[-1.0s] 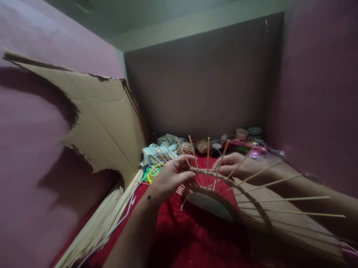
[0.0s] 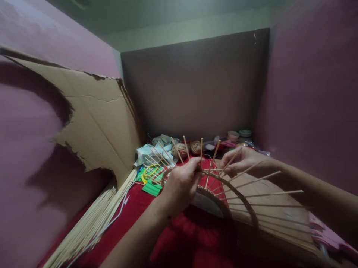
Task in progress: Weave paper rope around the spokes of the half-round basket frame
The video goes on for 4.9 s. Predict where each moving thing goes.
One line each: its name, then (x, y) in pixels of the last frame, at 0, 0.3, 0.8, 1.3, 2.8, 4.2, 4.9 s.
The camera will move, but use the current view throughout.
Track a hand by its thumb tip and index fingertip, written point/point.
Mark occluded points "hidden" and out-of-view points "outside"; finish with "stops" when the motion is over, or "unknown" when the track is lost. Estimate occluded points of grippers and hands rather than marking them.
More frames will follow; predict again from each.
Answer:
tan paper rope strand: (214, 170) (215, 153) (210, 146) (221, 155) (236, 166) hidden (232, 172)
left hand: (201, 173)/(205, 163) (202, 172)/(205, 172) (201, 172)/(205, 169) (202, 172)/(206, 168) (212, 170)/(214, 151) (209, 171)/(210, 151) (224, 188)/(225, 189)
right hand: (224, 173)/(221, 171) (227, 156)/(229, 156) (209, 140)/(218, 144) (231, 145)/(227, 146) (253, 167)/(253, 166) unknown

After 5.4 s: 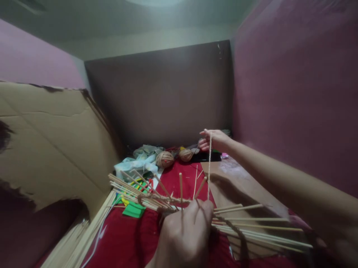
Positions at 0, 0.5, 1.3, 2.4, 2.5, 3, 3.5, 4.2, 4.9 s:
half-round woven basket frame with spokes: (179, 210) (167, 208) (172, 191) (175, 201) (176, 201) (175, 202) (179, 204) (180, 192) (184, 172)
tan paper rope strand: (210, 160) (209, 118) (186, 173) (220, 172) (222, 173) (218, 180) (216, 197) (214, 192) (239, 184)
left hand: (203, 217)/(212, 208) (190, 209)/(197, 204) (179, 174)/(181, 177) (190, 184)/(193, 180) (190, 184)/(193, 180) (191, 184)/(193, 175) (192, 192)/(192, 169) (198, 195)/(203, 190) (196, 157)/(196, 160)
right hand: (203, 129)/(200, 135) (203, 89)/(207, 63) (199, 187)/(182, 175) (235, 169)/(234, 169) (236, 170)/(236, 169) (231, 182)/(230, 181) (227, 206)/(225, 210) (227, 200)/(219, 200) (233, 182)/(222, 174)

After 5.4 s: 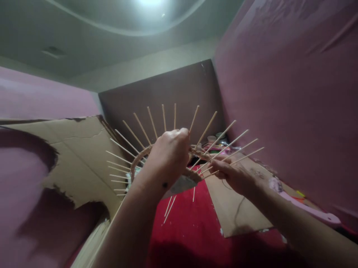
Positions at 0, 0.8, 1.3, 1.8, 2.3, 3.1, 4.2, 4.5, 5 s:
half-round woven basket frame with spokes: (171, 162) (166, 180) (166, 181) (168, 182) (169, 181) (172, 168) (174, 168) (172, 167) (168, 168)
tan paper rope strand: (218, 173) (219, 188) (228, 171) (231, 162) (232, 176) (207, 170) (206, 172) (206, 176) (217, 165)
left hand: (185, 145)/(186, 147) (183, 163)/(186, 163) (182, 169)/(184, 170) (184, 169)/(186, 172) (187, 170)/(188, 168) (186, 154)/(185, 153) (198, 168)/(199, 165) (194, 168)/(195, 163) (191, 170)/(191, 165)
right hand: (210, 163)/(204, 164) (205, 177)/(202, 178) (223, 171)/(218, 168) (224, 153)/(227, 154) (217, 175)/(220, 174) (205, 168)/(206, 177) (205, 169)/(207, 176) (204, 177)/(205, 181) (218, 161)/(218, 163)

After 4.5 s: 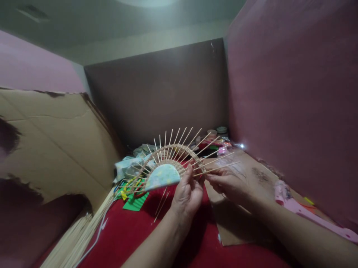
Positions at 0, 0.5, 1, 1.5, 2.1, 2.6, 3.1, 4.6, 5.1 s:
half-round woven basket frame with spokes: (167, 162) (162, 162) (162, 163) (162, 161) (162, 162) (162, 163) (160, 164) (162, 164) (163, 165)
tan paper rope strand: (206, 175) (219, 163) (227, 156) (222, 166) (207, 175) (207, 177) (205, 185) hidden (213, 177)
left hand: (192, 163)/(194, 158) (188, 166)/(190, 160) (189, 167)/(189, 160) (187, 165)/(187, 156) (191, 167)/(190, 156) (193, 169)/(195, 167) (194, 172)/(197, 170) (199, 174)/(200, 171) (199, 175)/(202, 172)
right hand: (204, 175)/(204, 180) (221, 159)/(221, 160) (232, 156)/(234, 155) (227, 167)/(231, 171) (211, 173)/(206, 169) (209, 179)/(203, 179) (211, 190)/(206, 189) unknown

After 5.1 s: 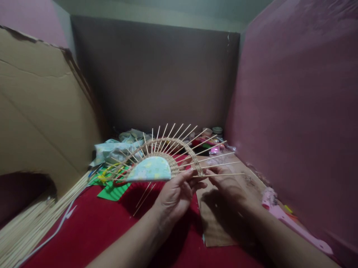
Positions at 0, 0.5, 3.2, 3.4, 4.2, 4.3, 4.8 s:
half-round woven basket frame with spokes: (155, 154) (155, 154) hidden (166, 167) (170, 168) stops
tan paper rope strand: (207, 175) (224, 179) hidden hidden (216, 160) (216, 161) (219, 164)
left hand: (194, 171)/(198, 169) (193, 171)/(194, 169) (225, 209)/(239, 232) (222, 214)/(230, 219) (194, 175)/(200, 163) (194, 176)/(202, 164) (195, 177)/(203, 163)
right hand: (202, 169)/(200, 172) (222, 157)/(227, 161) unknown

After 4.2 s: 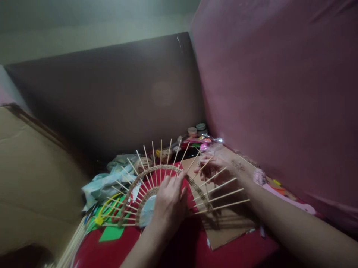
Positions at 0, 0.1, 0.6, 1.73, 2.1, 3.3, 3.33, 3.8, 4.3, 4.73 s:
half-round woven basket frame with spokes: (158, 190) (158, 190) (160, 190) (162, 192) (162, 192) (162, 193) (162, 193) (166, 197) (150, 185) (150, 181)
tan paper rope strand: (200, 165) (201, 166) (204, 167) (202, 167) (204, 169) (209, 166) (209, 166) (198, 157) (193, 163) (188, 154)
left hand: (185, 187)/(188, 172) (185, 188)/(189, 173) (186, 188)/(190, 172) (201, 209)/(210, 190) (201, 210)/(207, 192) (203, 209)/(208, 192) (203, 209)/(208, 192) (209, 217)/(217, 198) (184, 192)/(191, 175) (189, 184)/(192, 166)
right hand: (203, 163)/(203, 164) (203, 162)/(203, 164) (202, 161)/(204, 161) (200, 166)/(202, 166) (204, 162)/(207, 163) (213, 155)/(217, 158) (211, 154)/(216, 157) (197, 166)/(200, 169) (204, 176)/(195, 170) (189, 178)/(178, 174)

